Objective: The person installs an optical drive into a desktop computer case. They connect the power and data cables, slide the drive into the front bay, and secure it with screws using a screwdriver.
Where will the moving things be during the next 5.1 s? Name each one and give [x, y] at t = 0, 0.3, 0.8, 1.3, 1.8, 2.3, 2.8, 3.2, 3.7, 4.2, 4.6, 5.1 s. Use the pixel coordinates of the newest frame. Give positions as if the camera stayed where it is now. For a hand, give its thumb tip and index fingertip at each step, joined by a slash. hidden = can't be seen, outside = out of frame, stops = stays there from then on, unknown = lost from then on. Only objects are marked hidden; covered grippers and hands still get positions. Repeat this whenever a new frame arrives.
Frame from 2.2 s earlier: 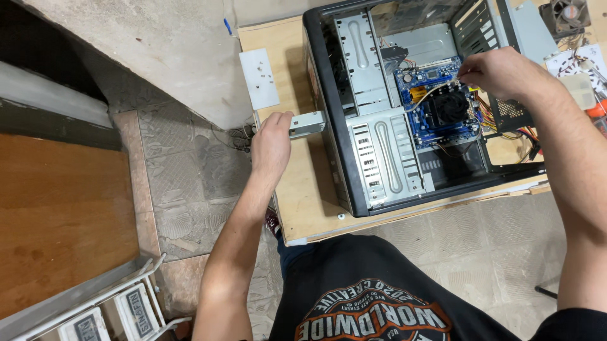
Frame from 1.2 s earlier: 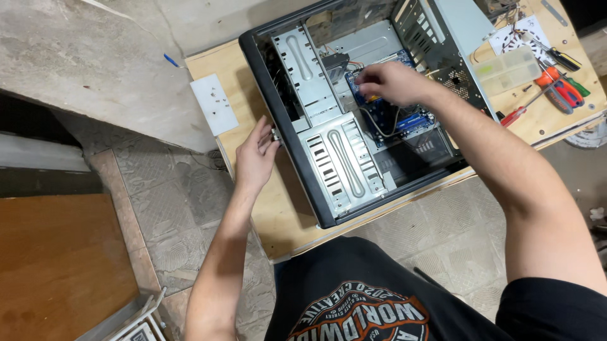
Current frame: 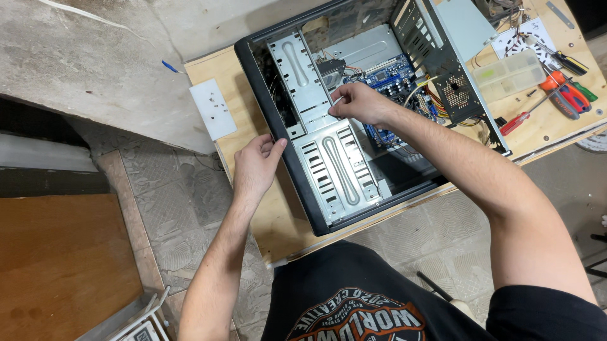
small screw: hidden hidden hidden hidden hidden [278, 106] [310, 111] [312, 112] [310, 111] hidden hidden hidden
left hand: [285, 140]/[272, 138] [281, 138]/[268, 138] [283, 142]/[264, 135] [231, 152]/[233, 143] [245, 156]/[246, 156] [273, 112]/[280, 104] [306, 114]/[312, 106] [306, 115]/[313, 109] [304, 115]/[311, 112] [310, 121]/[316, 120] [308, 120]/[314, 122] [305, 120]/[312, 123]
right hand: [333, 113]/[329, 103] [332, 113]/[330, 103] [331, 111]/[333, 98] [345, 156]/[343, 146] [369, 154]/[366, 144] [366, 106]/[361, 98] [323, 107]/[322, 95] [323, 116]/[322, 111] [324, 116]/[325, 115] stops

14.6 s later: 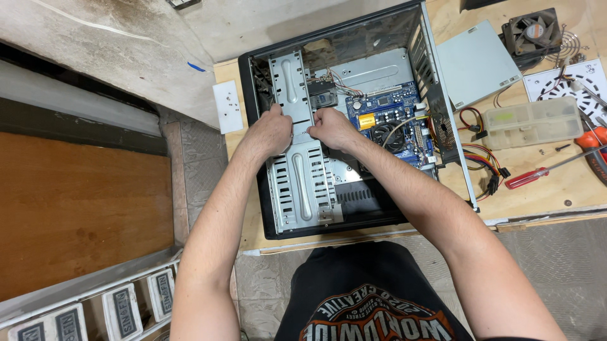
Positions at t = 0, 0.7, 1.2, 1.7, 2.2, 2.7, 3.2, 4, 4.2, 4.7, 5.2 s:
left hand: [285, 133]/[286, 133] [284, 131]/[284, 132] [287, 133]/[287, 135] [283, 133]/[289, 127] [285, 134]/[289, 134] [285, 134]/[288, 134] [287, 136]/[289, 135] [287, 135]/[292, 133] [286, 136]/[292, 129] [286, 132]/[292, 130] [329, 149]/[330, 140]
right hand: [312, 132]/[314, 131] [312, 131]/[313, 131] [312, 132]/[313, 131] [311, 131]/[313, 129] [311, 131]/[312, 129] [310, 132]/[311, 131] [310, 132]/[311, 130] [309, 130]/[311, 127] [309, 130]/[312, 128] [309, 131]/[311, 127] [345, 135]/[347, 126]

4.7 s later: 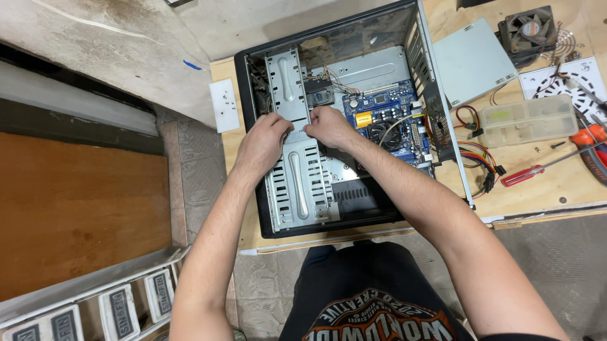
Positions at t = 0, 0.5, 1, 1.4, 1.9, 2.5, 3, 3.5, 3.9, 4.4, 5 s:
red-handled screwdriver: [541, 168] [541, 168] [541, 168] [534, 165] [537, 157] [371, 119] [268, 103] [271, 103] [269, 103] [264, 105] [265, 115]
small screw: hidden hidden hidden hidden hidden hidden [286, 128] [290, 128] [289, 125] [276, 133] [254, 148]
left hand: [284, 132]/[290, 130] [327, 149]/[328, 139] [351, 164]/[355, 142] [320, 149]/[315, 132] [307, 144]/[302, 139] [268, 132]/[274, 126] [281, 128]/[287, 120] [288, 126]/[292, 122] [289, 126]/[287, 121] [284, 125]/[284, 124] [249, 119]/[259, 113]
right hand: [307, 131]/[310, 127] [343, 135]/[346, 125] [483, 198]/[492, 185] [525, 182]/[520, 180] [511, 173]/[516, 167] [361, 137]/[356, 109] [264, 114]/[263, 87] [267, 111]/[266, 86] [263, 115]/[270, 93] [246, 118]/[263, 93] [263, 109]/[260, 105]

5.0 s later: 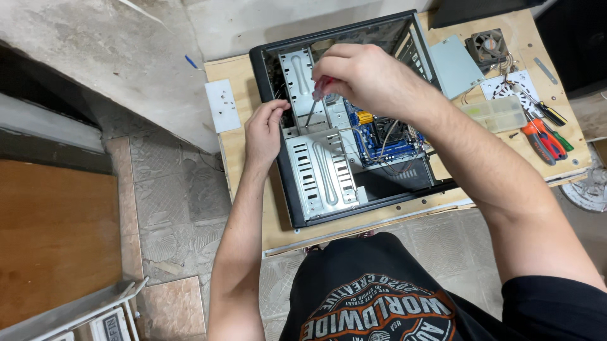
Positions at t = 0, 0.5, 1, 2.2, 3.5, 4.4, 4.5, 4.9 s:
red-handled screwdriver: [318, 95] [315, 101] [315, 103] [336, 110] [384, 118] [327, 100] [321, 100] [315, 95]
small screw: [306, 127] [293, 132] [293, 131] hidden hidden [314, 132] [310, 131] [306, 131]
left hand: [277, 108]/[286, 103] [263, 137]/[269, 127] [281, 136]/[269, 125] [282, 136]/[260, 132] [320, 135]/[308, 114] [281, 129]/[257, 118] [279, 128]/[255, 120] [279, 127]/[270, 136]
right hand: [320, 88]/[318, 83] [327, 95]/[324, 89] [327, 98]/[323, 96] [317, 104]/[316, 100] [347, 122]/[350, 113] [320, 101]/[325, 90] [311, 103]/[325, 84] [315, 96]/[318, 85]

